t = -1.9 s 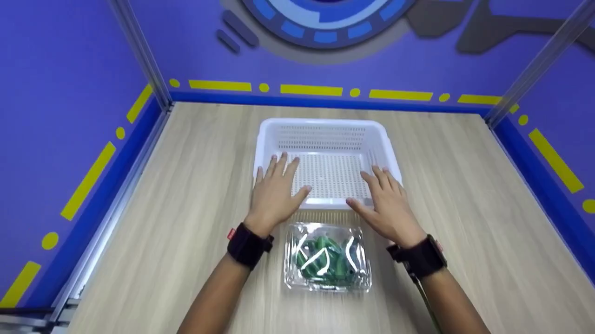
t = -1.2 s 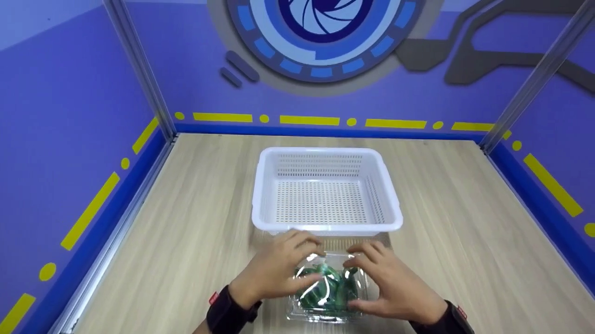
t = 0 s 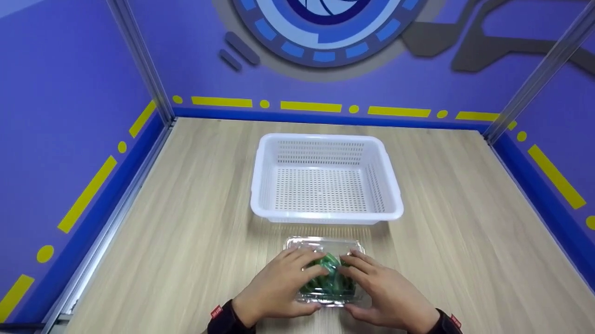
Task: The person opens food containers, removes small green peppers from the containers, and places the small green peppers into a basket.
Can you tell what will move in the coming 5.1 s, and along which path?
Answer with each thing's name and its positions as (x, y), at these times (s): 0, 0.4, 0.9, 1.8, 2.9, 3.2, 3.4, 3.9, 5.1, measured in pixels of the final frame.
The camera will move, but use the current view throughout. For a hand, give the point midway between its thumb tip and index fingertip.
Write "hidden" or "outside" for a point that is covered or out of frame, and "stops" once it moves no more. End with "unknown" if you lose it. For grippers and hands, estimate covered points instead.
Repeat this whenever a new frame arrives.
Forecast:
left hand: (328, 292) (331, 289) (340, 290) (341, 286) (337, 302) (336, 299) (335, 298) (335, 297) (303, 283)

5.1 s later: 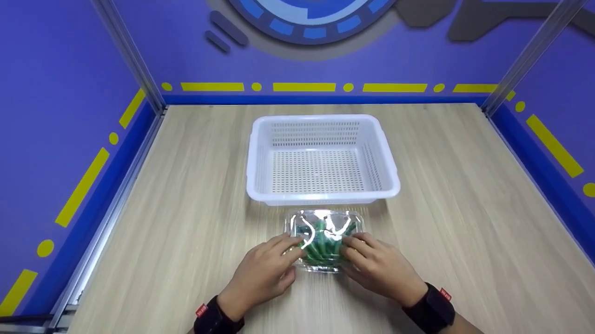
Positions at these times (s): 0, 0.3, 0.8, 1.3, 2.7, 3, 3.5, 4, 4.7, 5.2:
clear plastic clamshell container: (324, 241) (324, 241) (324, 241) (324, 239) (326, 240) (325, 236) (325, 236) (327, 239) (324, 250) (324, 253)
left hand: (302, 263) (303, 262) (304, 262) (306, 262) (304, 269) (302, 263) (300, 263) (303, 267) (302, 284) (288, 276)
right hand: (344, 260) (345, 260) (344, 260) (331, 258) (328, 256) (327, 254) (324, 255) (324, 255) (332, 231) (355, 211)

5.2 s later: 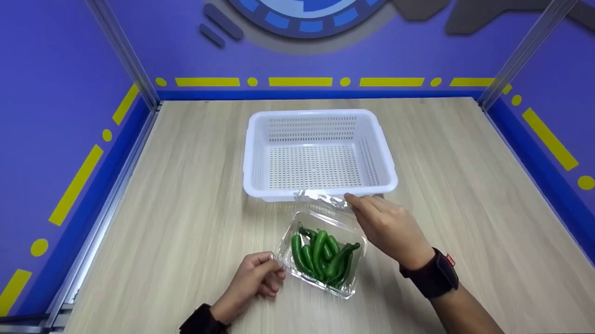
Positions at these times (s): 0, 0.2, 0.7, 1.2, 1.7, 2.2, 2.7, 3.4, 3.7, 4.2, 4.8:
clear plastic clamshell container: (322, 249) (323, 250) (328, 252) (336, 254) (342, 252) (344, 249) (341, 250) (339, 248) stops
left hand: (286, 271) (283, 270) (277, 256) (278, 246) (283, 236) (285, 228) (284, 224) (284, 222) (283, 221) (280, 220) (280, 200)
right hand: (352, 206) (357, 208) (377, 221) (395, 234) (406, 244) (408, 253) (400, 263) (394, 265) (398, 257) (377, 249) (327, 266)

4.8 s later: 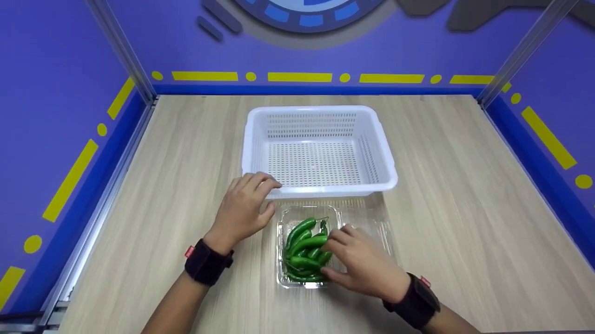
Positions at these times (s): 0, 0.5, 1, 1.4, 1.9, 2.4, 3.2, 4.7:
small green pepper: (311, 263) (309, 261) (309, 260) (308, 261) (310, 257) (313, 243) (331, 210) (340, 163)
right hand: (327, 264) (319, 267) (320, 267) (323, 269) (320, 261) (324, 249) (342, 217) (352, 170)

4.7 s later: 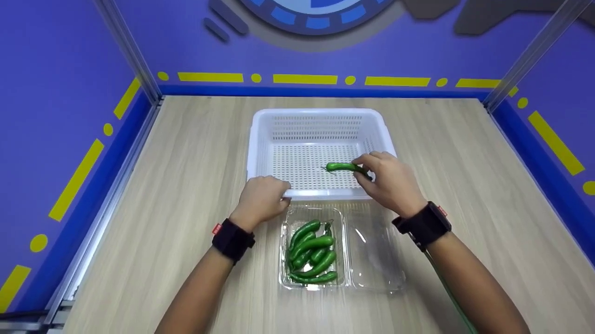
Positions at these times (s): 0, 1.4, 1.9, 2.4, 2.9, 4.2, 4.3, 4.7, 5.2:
small green pepper: (348, 167) (344, 149) (343, 145) (346, 137) (347, 133) (345, 139) stops
right hand: (357, 174) (354, 155) (353, 153) (356, 145) (357, 140) (356, 144) (357, 145) stops

